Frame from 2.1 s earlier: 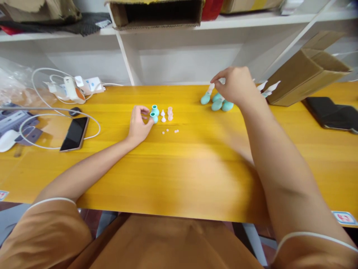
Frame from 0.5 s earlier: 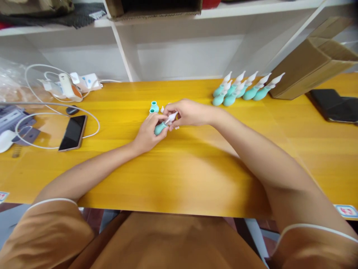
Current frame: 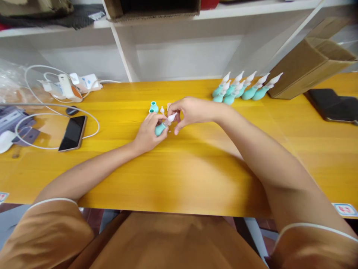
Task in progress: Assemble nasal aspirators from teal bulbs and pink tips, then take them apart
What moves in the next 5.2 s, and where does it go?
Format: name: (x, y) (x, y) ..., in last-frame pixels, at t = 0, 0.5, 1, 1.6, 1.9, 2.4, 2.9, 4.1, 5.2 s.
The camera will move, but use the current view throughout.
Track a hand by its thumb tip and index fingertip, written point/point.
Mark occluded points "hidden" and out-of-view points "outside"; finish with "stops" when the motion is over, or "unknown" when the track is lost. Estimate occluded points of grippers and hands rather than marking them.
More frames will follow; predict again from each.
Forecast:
teal bulb: (159, 129) (158, 129) (151, 129) (150, 126) (153, 127) (154, 127) (155, 128) (153, 123) (160, 121)
pale pointed nozzle tip: (172, 117) (170, 115) (161, 120) (162, 116) (163, 117) (164, 119) stops
translucent pink collar: (167, 123) (160, 122) (153, 121) (154, 119) (158, 121) (159, 122) (160, 124) (153, 116) (171, 105)
left hand: (167, 128)/(167, 121) (161, 131)/(163, 122) (163, 125)/(157, 120) (161, 121)/(152, 120) (163, 123)/(155, 121) (164, 123)/(158, 122) (166, 126)/(164, 123) (160, 120)/(156, 114) (163, 124)/(156, 111)
right hand: (173, 134)/(173, 124) (168, 104)/(180, 117) (160, 133)/(163, 129) (167, 123)/(161, 118) (168, 121)/(167, 118) (169, 122)/(170, 122) (170, 128)/(166, 120) (165, 122)/(165, 119) (165, 99)/(177, 110)

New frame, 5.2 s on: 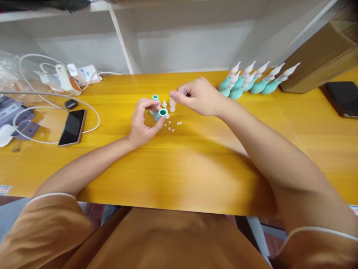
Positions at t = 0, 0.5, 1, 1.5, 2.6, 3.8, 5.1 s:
teal bulb: (161, 115) (157, 116) (154, 117) (153, 119) stops
translucent pink collar: (173, 98) (176, 113) stops
bunch of small clear rings: (172, 126) (172, 126) (172, 126) (172, 126) (171, 128) hidden (179, 150)
left hand: (164, 119)/(157, 104) (158, 117)/(156, 116) (154, 118)/(156, 115) (154, 130)/(155, 124) (159, 145)/(165, 134) (157, 147)/(163, 138) (156, 147)/(161, 140)
right hand: (167, 90)/(180, 104) (171, 118)/(179, 117) (180, 109)/(187, 116) (187, 127)/(180, 121) (180, 133)/(167, 127) (161, 129)/(162, 131) (175, 152)/(176, 153)

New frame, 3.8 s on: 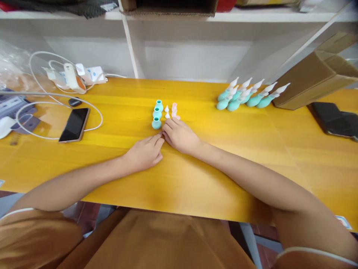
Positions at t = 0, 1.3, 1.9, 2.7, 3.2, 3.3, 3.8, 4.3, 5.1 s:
teal bulb: (222, 105) (222, 105) (222, 105) (222, 105) (222, 105) (222, 105) (210, 108) (162, 144) (163, 148)
pale pointed nozzle tip: (233, 91) (233, 91) (233, 91) (233, 91) (233, 91) (233, 91) (222, 93) (175, 127) (176, 126)
translucent pink collar: (229, 97) (229, 97) (229, 97) (229, 97) (229, 97) (229, 97) (216, 100) (170, 134) (173, 147)
left hand: (157, 150)/(164, 142) (157, 150)/(162, 143) (157, 149)/(164, 143) (169, 160)/(166, 159) (169, 160)/(171, 159) (168, 160)/(171, 160) (165, 150)/(168, 146) (168, 156)/(168, 140) (171, 154)/(170, 151)
right hand: (163, 132)/(163, 134) (175, 156)/(176, 157) (180, 143)/(171, 143) (187, 137)/(184, 134) (248, 81)/(240, 79) (247, 75)/(239, 75) (221, 89)/(220, 87) (172, 119)/(174, 119) (171, 120)/(182, 129)

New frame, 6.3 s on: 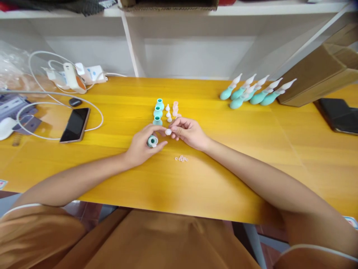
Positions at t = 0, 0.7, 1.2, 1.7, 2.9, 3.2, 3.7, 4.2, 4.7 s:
teal bulb: (152, 141) (155, 149) (157, 155) (156, 156) (155, 157) (155, 158) (156, 159) (160, 155) (160, 157)
pale pointed nozzle tip: (168, 132) (175, 131) (177, 143) (177, 147) (177, 144) (177, 142) (177, 141) (171, 128) (171, 125)
translucent pink collar: (153, 141) (159, 154) (161, 161) (160, 161) (158, 163) (158, 163) (159, 166) (168, 158) (168, 161)
left hand: (166, 142)/(166, 131) (166, 147)/(177, 132) (169, 155)/(177, 150) (170, 155)/(174, 155) (169, 156)/(173, 155) (168, 156)/(173, 155) (168, 157)/(172, 157) (167, 156)/(168, 153) (168, 160)/(171, 159)
right hand: (171, 129)/(171, 130) (178, 128)/(182, 131) (176, 141)/(179, 140) (176, 145)/(180, 142) (178, 141)/(180, 139) (177, 140)/(180, 139) (178, 138)/(179, 138) (171, 128)/(172, 129) (170, 124)/(169, 125)

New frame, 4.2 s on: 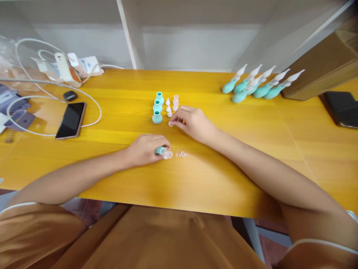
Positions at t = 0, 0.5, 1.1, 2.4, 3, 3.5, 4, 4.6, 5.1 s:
teal bulb: (160, 151) (159, 153) (157, 141) (160, 143) (161, 141) (159, 136) (159, 139) (160, 138) (162, 142)
translucent pink collar: (168, 154) (165, 157) (161, 139) (170, 139) (171, 139) (171, 136) (189, 126) (183, 123) (181, 120)
left hand: (167, 152)/(168, 149) (167, 156)/(171, 154) (163, 147)/(164, 137) (163, 148)/(164, 138) (163, 146)/(164, 138) (163, 141)/(163, 131) (159, 141)/(162, 135) (161, 140)/(163, 135) (163, 145)/(166, 140)
right hand: (171, 123)/(172, 124) (170, 119)/(169, 120) (173, 109)/(180, 120) (171, 148)/(177, 152) (170, 150)/(186, 148) (162, 125)/(177, 139) (179, 129)/(195, 132) (173, 127)/(187, 129) (176, 127)/(188, 128)

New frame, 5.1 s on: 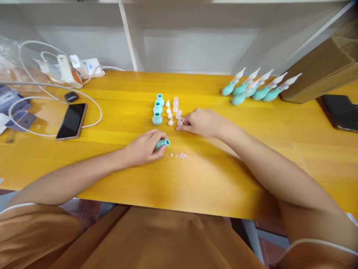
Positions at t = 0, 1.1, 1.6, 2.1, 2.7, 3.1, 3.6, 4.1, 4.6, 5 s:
teal bulb: (162, 143) (158, 127) stops
teal bulb with clear collar: (238, 99) (238, 99) (238, 99) (238, 99) (199, 124) (166, 144) (162, 145) (162, 144) (158, 143) (153, 147)
pale pointed nozzle tip: (253, 85) (253, 85) hidden hidden hidden (178, 125) (179, 136) (178, 137) (178, 133) (168, 144)
left hand: (163, 146)/(166, 141) (157, 129)/(157, 124) (155, 130)/(155, 120) (158, 143)/(165, 142) (161, 145)/(166, 142) (167, 155)/(170, 135) (162, 149)/(168, 144) (161, 146)/(168, 141) (165, 147)/(164, 143) (167, 149)/(167, 139)
right hand: (177, 128)/(188, 130) (183, 132)/(194, 130) (208, 110)/(217, 112) (247, 77)/(255, 88) unknown

